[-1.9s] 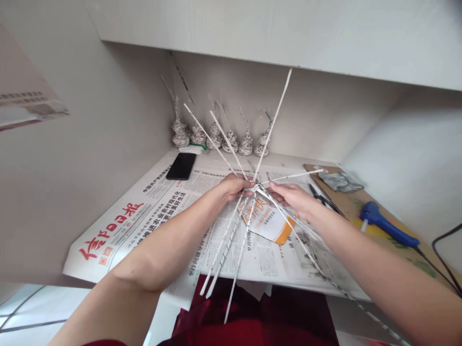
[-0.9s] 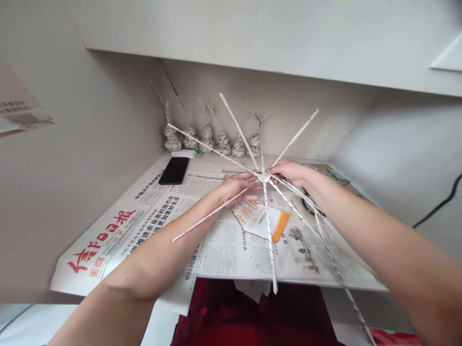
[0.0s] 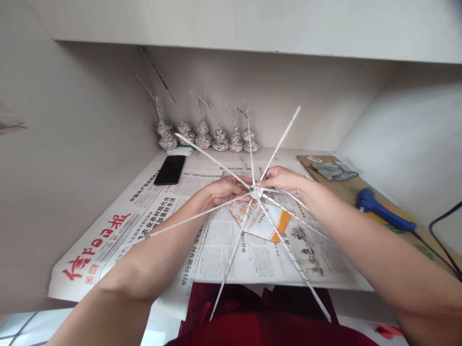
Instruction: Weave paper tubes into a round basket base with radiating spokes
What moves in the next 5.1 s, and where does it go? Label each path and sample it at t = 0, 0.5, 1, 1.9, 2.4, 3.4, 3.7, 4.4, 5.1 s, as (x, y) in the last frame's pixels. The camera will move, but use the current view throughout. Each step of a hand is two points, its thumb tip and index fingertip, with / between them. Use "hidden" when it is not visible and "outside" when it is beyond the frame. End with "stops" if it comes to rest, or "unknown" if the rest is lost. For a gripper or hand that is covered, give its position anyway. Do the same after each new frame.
woven paper-tube base with radiating spokes: (256, 192) (255, 195) (255, 196) (255, 200) (254, 198) (253, 201) (254, 201) (255, 202) (249, 199)
left hand: (249, 196)/(256, 184) (258, 188)/(255, 188) (257, 192)/(253, 189) (257, 197)/(255, 191) (258, 194)/(254, 190) (262, 196)/(255, 194) (262, 198)/(258, 193) (266, 200)/(259, 193) (257, 196)/(256, 192)
right hand: (254, 188)/(258, 187) (254, 192)/(258, 189) (261, 197)/(263, 196) (263, 197)/(260, 193) (260, 200)/(261, 196) (260, 204)/(259, 197) (258, 205)/(261, 199) (255, 207)/(261, 200) (279, 244)/(286, 230)

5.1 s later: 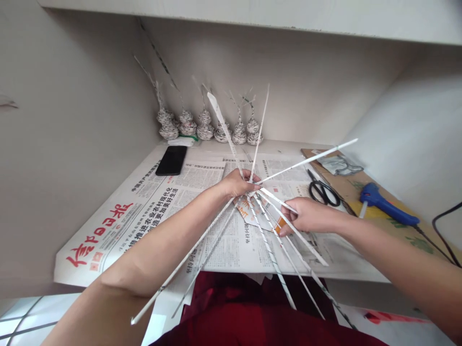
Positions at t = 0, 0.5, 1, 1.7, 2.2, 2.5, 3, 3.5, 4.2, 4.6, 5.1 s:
left hand: (262, 188)/(260, 184) (267, 191)/(263, 185) (268, 196)/(264, 185) (261, 192)/(260, 185) (261, 190)/(262, 183) (259, 189)/(261, 183) (261, 187)/(262, 180) (262, 187)/(262, 181) (263, 187)/(263, 179) stops
right hand: (282, 236)/(289, 222) (257, 198)/(266, 196) (264, 196)/(265, 192) (277, 205)/(265, 193) (274, 210)/(261, 200) (274, 211)/(261, 200) (279, 209)/(267, 197) (286, 206)/(271, 198) (279, 210)/(269, 200) (277, 211)/(271, 190) (270, 208)/(260, 206)

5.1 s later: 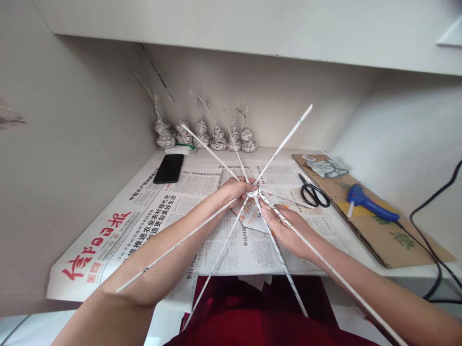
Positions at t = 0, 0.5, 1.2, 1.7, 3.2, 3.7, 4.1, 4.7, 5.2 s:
woven paper-tube base with radiating spokes: (255, 193) (253, 193) (245, 179) (252, 171) (257, 195) (257, 198) (257, 199) stops
left hand: (260, 189)/(258, 184) (259, 186)/(253, 179) (250, 171)/(245, 168) (254, 175)/(249, 163) (257, 188)/(253, 185) (260, 187)/(255, 189) (261, 186)/(252, 186) (259, 188)/(253, 185) (260, 192)/(255, 189)
right hand: (265, 211)/(255, 210) (261, 213)/(259, 201) (247, 174)/(250, 179) (247, 166)/(253, 167) (258, 190)/(259, 193) (260, 191)/(260, 195) (259, 191)/(259, 194) (259, 193)/(259, 193) (259, 195)/(259, 194)

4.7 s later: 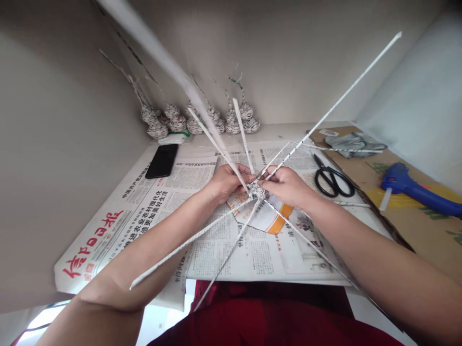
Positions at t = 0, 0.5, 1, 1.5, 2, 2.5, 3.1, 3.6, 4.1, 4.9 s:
woven paper-tube base with radiating spokes: (257, 192) (255, 195) (257, 196) (257, 195) (262, 195) (258, 200) (256, 201) (255, 195) (255, 195) (252, 184)
left hand: (258, 178)/(250, 175) (258, 183)/(252, 179) (255, 177)/(250, 177) (255, 176)/(251, 176) (257, 187)/(255, 177) (244, 188)/(253, 176) (259, 194)/(255, 184) (257, 188)/(252, 184) (257, 188)/(251, 181) (249, 179)/(244, 174)
right hand: (258, 184)/(258, 183) (258, 187)/(258, 185) (258, 185)/(255, 182) (254, 184)/(258, 185) (260, 186)/(260, 184) (258, 191)/(260, 188) (256, 193)/(258, 189) (258, 184)/(258, 181) (254, 185)/(254, 181) (260, 178)/(256, 175)

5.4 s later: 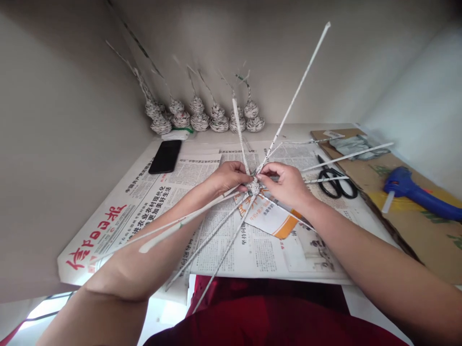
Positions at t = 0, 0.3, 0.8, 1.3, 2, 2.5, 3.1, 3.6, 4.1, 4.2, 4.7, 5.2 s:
woven paper-tube base with radiating spokes: (254, 185) (255, 187) (257, 185) (255, 187) (255, 188) (254, 191) (256, 184) (256, 184) (257, 183) (259, 183) (264, 189) (265, 190)
left hand: (256, 180)/(247, 175) (256, 182)/(253, 176) (257, 180)/(252, 176) (258, 179)/(251, 176) (259, 179)/(252, 175) (259, 183)/(251, 178) (258, 176)/(253, 172) (257, 172)/(251, 172) (258, 171)/(252, 170) (259, 170)/(252, 170) (268, 179)/(259, 175) (267, 174)/(256, 174)
right hand: (259, 175)/(259, 178) (260, 176)/(257, 175) (262, 173)/(260, 173) (261, 173)/(262, 175) (261, 170)/(262, 173) (283, 143)/(278, 149) (300, 137)/(289, 148) (285, 151)/(283, 168) (316, 137)/(307, 163) (309, 158)/(327, 179) (262, 179)/(264, 179) (261, 182)/(268, 181)

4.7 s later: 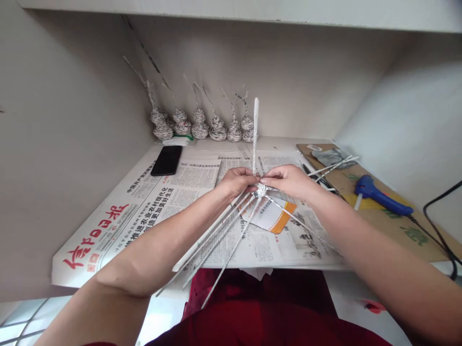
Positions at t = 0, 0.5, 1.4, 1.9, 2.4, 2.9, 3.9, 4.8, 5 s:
left hand: (264, 180)/(256, 177) (263, 177)/(254, 177) (261, 180)/(252, 179) (262, 180)/(256, 180) (260, 182)/(253, 178) (255, 181)/(252, 179) (256, 181)/(251, 177) (259, 173)/(250, 167) (262, 173)/(255, 170)
right hand: (259, 181)/(260, 182) (258, 184)/(263, 183) (256, 186)/(264, 187) (257, 183)/(266, 183) (255, 185)/(265, 185) (259, 183)/(258, 182) (270, 195)/(252, 186) (258, 179)/(257, 178) (258, 179)/(257, 179)

